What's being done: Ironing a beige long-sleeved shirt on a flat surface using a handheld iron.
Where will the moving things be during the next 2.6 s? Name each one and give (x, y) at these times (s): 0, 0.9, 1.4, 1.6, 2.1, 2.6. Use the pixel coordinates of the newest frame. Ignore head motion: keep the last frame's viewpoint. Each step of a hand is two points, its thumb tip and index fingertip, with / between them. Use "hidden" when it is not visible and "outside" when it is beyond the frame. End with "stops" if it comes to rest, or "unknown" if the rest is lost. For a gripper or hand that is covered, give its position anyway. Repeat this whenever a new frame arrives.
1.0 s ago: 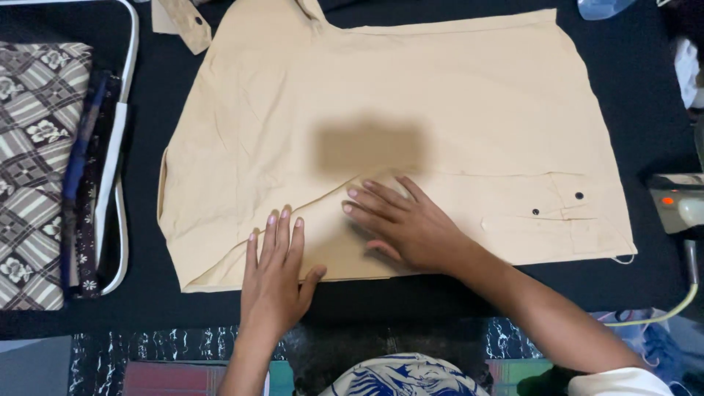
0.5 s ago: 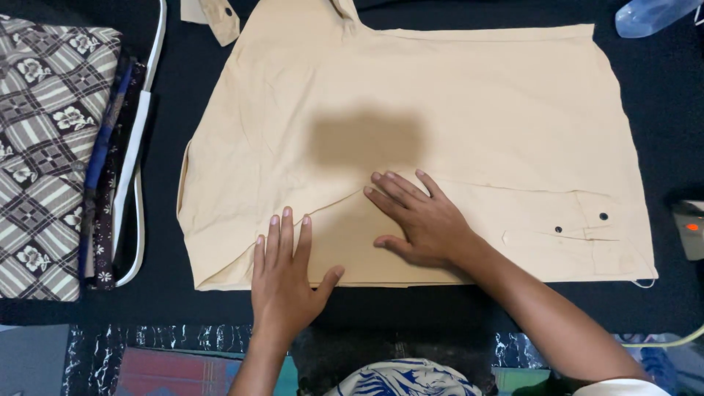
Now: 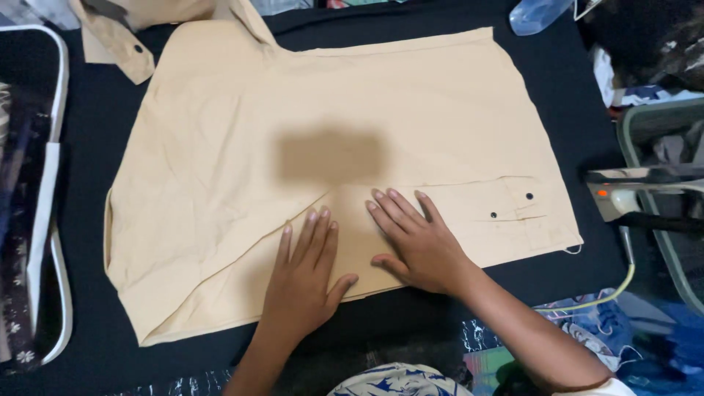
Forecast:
clothes iron with black handle: (649, 199) (649, 199) outside outside (504, 246) (502, 239)
left hand: (355, 277)/(330, 223) (403, 270)/(388, 207) (411, 268)/(396, 206) (408, 270)/(393, 207) (428, 264)/(410, 199) (431, 260)/(411, 193)
right hand: (370, 257)/(371, 202) (696, 250)/outside outside outside (491, 231)/(505, 220) (491, 219)/(513, 216)

